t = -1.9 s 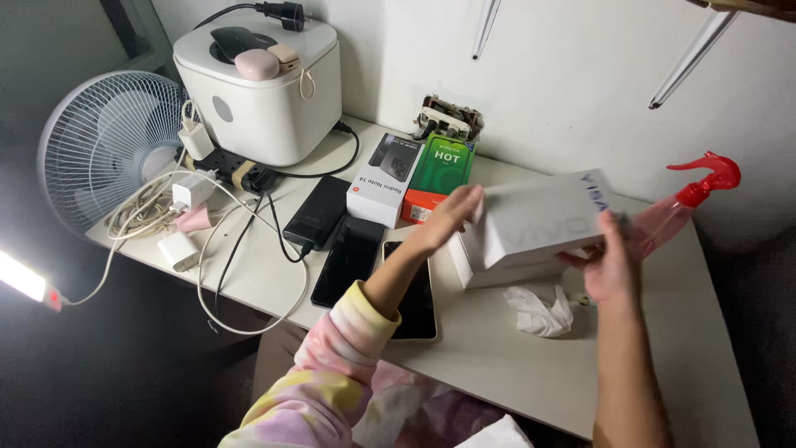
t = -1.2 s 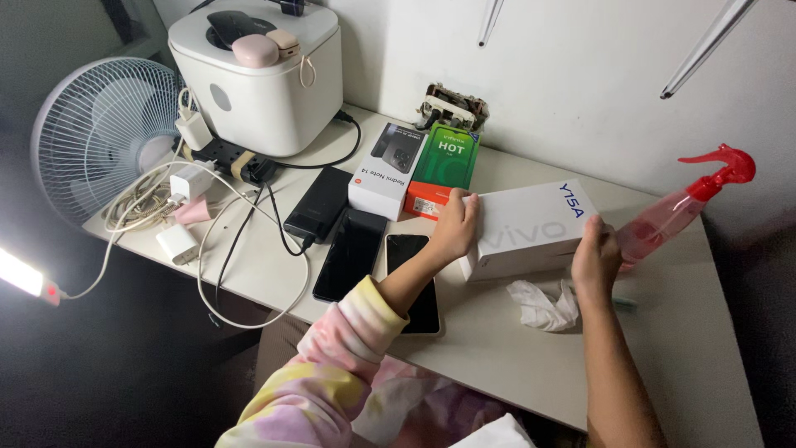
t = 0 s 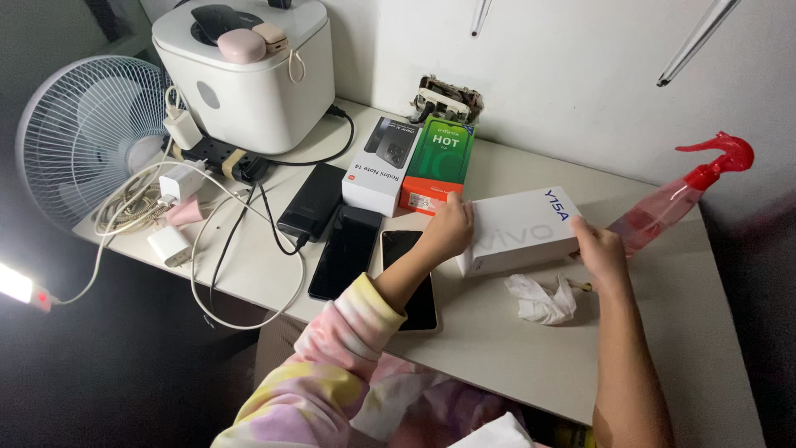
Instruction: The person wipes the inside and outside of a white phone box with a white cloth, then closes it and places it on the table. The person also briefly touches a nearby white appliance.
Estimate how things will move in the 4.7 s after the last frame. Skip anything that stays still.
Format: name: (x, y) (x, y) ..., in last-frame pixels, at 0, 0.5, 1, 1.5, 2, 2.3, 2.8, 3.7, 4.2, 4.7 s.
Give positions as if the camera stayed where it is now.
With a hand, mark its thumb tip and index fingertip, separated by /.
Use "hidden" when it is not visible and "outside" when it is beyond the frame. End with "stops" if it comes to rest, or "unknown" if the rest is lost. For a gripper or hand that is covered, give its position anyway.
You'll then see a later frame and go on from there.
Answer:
white Vivo phone box: (521, 230) (515, 235) (512, 240) (512, 240) (512, 240) (512, 240) (524, 236) (528, 233) (528, 227) (540, 225)
crumpled white cloth: (541, 300) (541, 300) (541, 300) (541, 300) (541, 300) (541, 300) (588, 234) (597, 223) (581, 218) (507, 233)
left hand: (471, 203)/(458, 208) (470, 213)/(455, 216) (473, 140)/(467, 148) (365, 56)/(367, 60) (306, 31)/(313, 35) (445, 159)/(446, 147) (483, 279)/(494, 211) (501, 280)/(479, 207) (494, 266)/(496, 211) (499, 259)/(492, 220)
right hand: (577, 219)/(571, 230) (565, 227)/(565, 241) (569, 207)/(573, 206) (385, 264)/(397, 269) (349, 374)/(347, 346) (513, 325)/(506, 287) (585, 251)/(591, 215) (592, 219)/(580, 223) (578, 222)/(581, 216) (488, 251)/(483, 221)

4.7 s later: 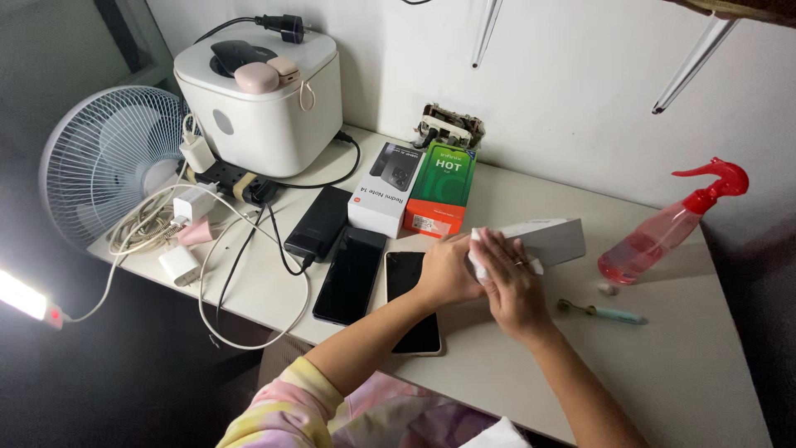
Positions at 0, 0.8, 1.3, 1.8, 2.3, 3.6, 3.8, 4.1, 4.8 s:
white Vivo phone box: (532, 245) (525, 240) (521, 235) (523, 237) (517, 235) (513, 239) (514, 242) (523, 237) (528, 243)
crumpled white cloth: (500, 253) (560, 261) (667, 214) (693, 160) (682, 172) (515, 228) (546, 224) (483, 243) (489, 236)
left hand: (495, 279)/(488, 240) (493, 281)/(486, 232) (494, 278)/(479, 228) (496, 277)/(479, 229) (492, 276)/(473, 228) (493, 283)/(478, 234) (493, 284)/(483, 232) (490, 273)/(480, 233) (490, 280)/(486, 235)
right hand: (484, 271)/(478, 242) (567, 255)/(556, 249) (651, 224)/(663, 202) (687, 141)/(696, 151) (671, 162)/(685, 175) (527, 234)/(524, 210) (553, 224)/(561, 198) (479, 258)/(475, 233) (487, 258)/(484, 238)

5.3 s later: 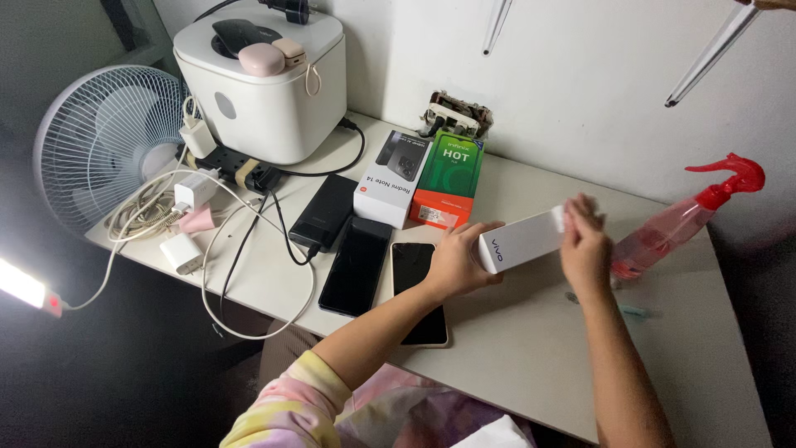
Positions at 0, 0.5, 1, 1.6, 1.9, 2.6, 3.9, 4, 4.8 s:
white Vivo phone box: (527, 240) (538, 227) (535, 244) (503, 224) (499, 220) (495, 233) (503, 245) (504, 244) (496, 224)
crumpled white cloth: (561, 219) (495, 231) (579, 273) (545, 268) (578, 224) (514, 175) (498, 203) (505, 187) (500, 219)
left hand: (499, 280)/(500, 225) (496, 267)/(488, 224) (501, 281)/(516, 236) (521, 271)/(456, 180) (503, 265)/(474, 188) (495, 280)/(481, 192) (498, 280)/(490, 195) (499, 282)/(495, 202) (494, 271)/(481, 191)
right hand: (567, 215)/(567, 201) (491, 257)/(485, 232) (603, 227)/(595, 229) (561, 229)/(545, 233) (567, 221)/(567, 207) (472, 226)/(474, 183) (496, 212)/(498, 187) (510, 191)/(501, 175) (524, 243)/(487, 237)

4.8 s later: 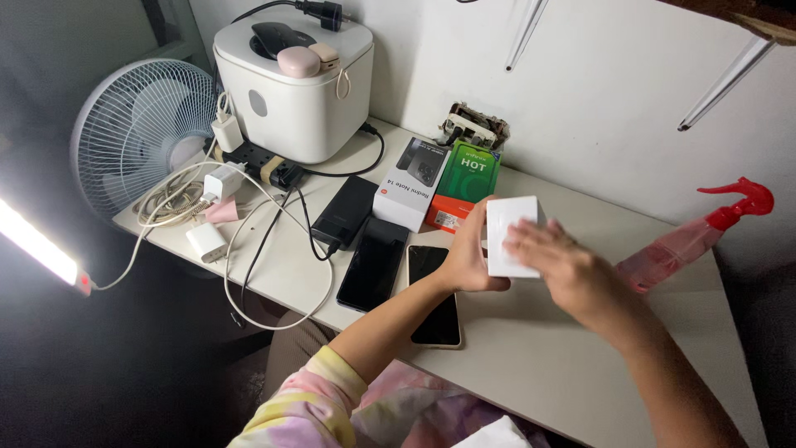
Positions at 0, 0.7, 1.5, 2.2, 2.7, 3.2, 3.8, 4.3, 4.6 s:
white Vivo phone box: (512, 234) (507, 226) (510, 233) (529, 241) (545, 243) (538, 250) (548, 244) (546, 250) (554, 247)
crumpled white cloth: (520, 229) (512, 234) (545, 297) (572, 265) (530, 238) (581, 229) (524, 233) (559, 230) (515, 234)
left hand: (508, 279)/(500, 201) (508, 272)/(491, 200) (497, 264)/(484, 184) (516, 271)/(487, 198) (511, 277)/(492, 203) (506, 288)/(503, 211) (511, 280)/(503, 220) (513, 281)/(510, 228) (514, 280)/(505, 227)
right hand: (543, 253)/(507, 245) (531, 265)/(498, 246) (555, 249)/(550, 242) (576, 249)/(585, 240) (521, 260)/(520, 239) (586, 234)/(589, 211) (524, 252)/(515, 226) (552, 252)/(561, 217) (526, 254)/(512, 228)

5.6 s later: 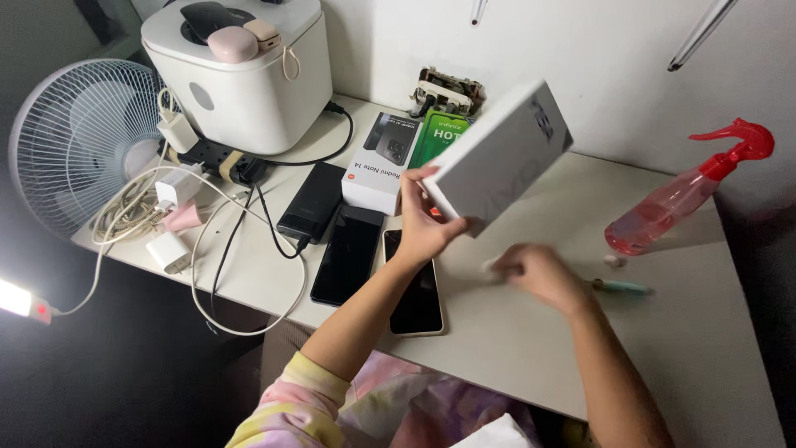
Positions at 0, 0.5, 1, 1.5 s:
white Vivo phone box: (498, 158) (521, 205) stops
crumpled white cloth: (496, 268) (583, 200) (543, 200) (489, 224)
left hand: (470, 220)/(432, 174) (486, 259)/(488, 215) (482, 265)/(484, 214) (489, 255)/(469, 214)
right hand: (504, 277)/(491, 266) (586, 211)/(587, 188) (537, 219)/(531, 198) (487, 248)/(477, 230)

